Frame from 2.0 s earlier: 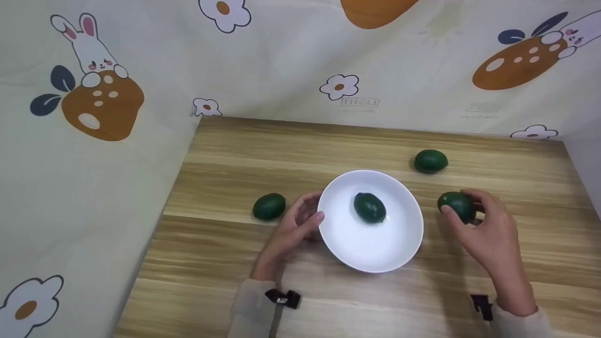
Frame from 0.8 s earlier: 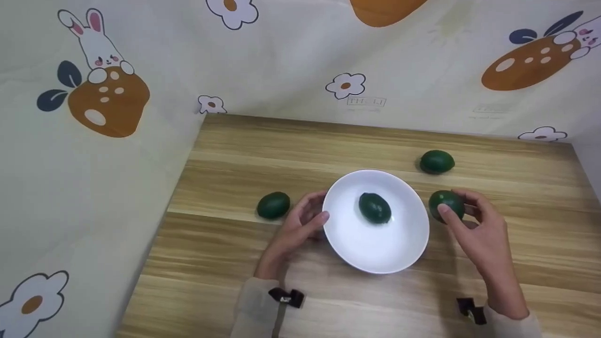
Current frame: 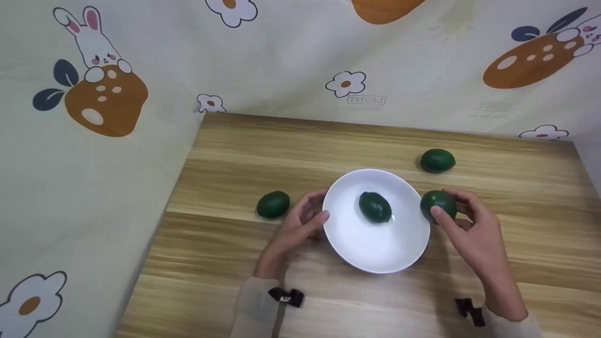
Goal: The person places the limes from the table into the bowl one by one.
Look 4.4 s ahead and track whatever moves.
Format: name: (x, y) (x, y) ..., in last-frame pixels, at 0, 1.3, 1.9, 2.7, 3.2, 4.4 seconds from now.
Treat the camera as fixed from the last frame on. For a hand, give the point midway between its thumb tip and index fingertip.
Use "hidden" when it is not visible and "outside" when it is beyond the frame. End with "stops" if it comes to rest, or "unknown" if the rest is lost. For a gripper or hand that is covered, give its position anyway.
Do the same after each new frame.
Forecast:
green lime: (439, 207) (423, 211) (415, 210) (409, 213) stops
right hand: (435, 201) (416, 208) (407, 208) (398, 212) (396, 214) (392, 219)

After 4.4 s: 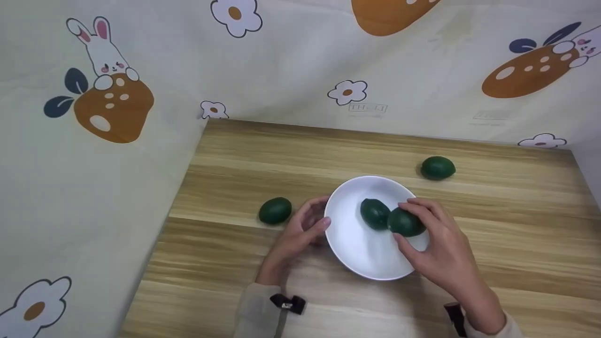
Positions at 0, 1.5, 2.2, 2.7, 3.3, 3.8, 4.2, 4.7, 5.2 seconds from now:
green lime: (407, 222) (356, 237) stops
right hand: (393, 226) (393, 220) (399, 213) (405, 207) (408, 203) (411, 196) stops

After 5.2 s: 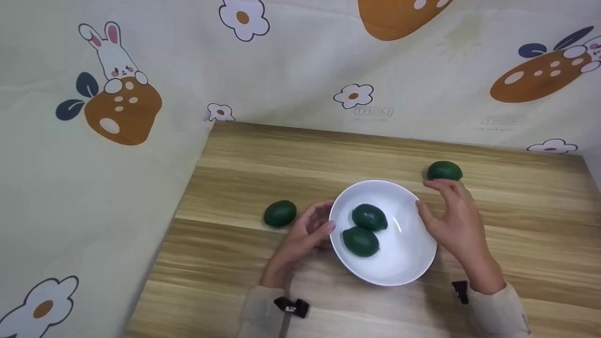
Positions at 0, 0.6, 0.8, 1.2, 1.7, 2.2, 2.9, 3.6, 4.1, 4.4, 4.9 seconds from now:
right hand: (418, 197) (423, 195) (424, 193) (426, 191) (429, 187) (432, 183) (435, 179) (435, 172) stops

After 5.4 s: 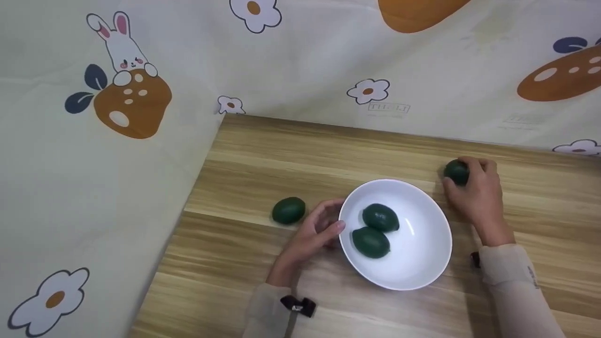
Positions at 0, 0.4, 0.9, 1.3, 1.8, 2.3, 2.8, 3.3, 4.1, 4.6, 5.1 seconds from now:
green lime: (459, 172) (458, 173) (458, 174) (458, 177) (461, 179) (458, 181) (456, 184) (453, 187) (449, 191) stops
right hand: (450, 172) (450, 172) (451, 174) (451, 176) (452, 178) (450, 180) (446, 182) (444, 185) stops

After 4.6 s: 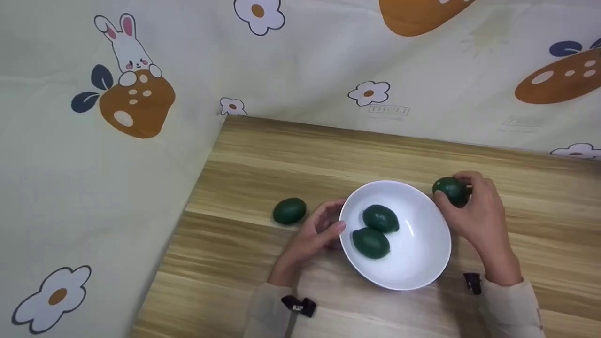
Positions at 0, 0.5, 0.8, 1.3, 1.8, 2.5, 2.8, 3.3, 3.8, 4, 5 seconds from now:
green lime: (451, 192) (452, 193) (453, 195) (450, 195) (445, 197) (443, 199) (441, 200) (435, 203) (424, 208) (420, 208) (409, 217)
right hand: (442, 189) (444, 190) (445, 192) (443, 193) (439, 195) (437, 195) (436, 195) (429, 200) (417, 205) (413, 206) (399, 218)

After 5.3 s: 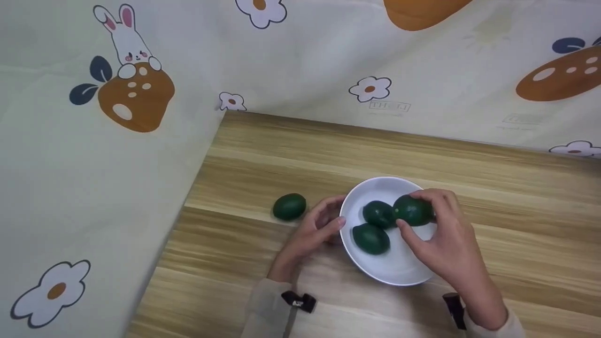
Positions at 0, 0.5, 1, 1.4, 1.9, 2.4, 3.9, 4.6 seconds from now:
green lime: (413, 210) (416, 210) (416, 212) (416, 226) (405, 242) stops
right hand: (402, 215) (406, 215) (405, 216) (408, 216) (416, 213) (425, 211) (428, 208) (428, 213)

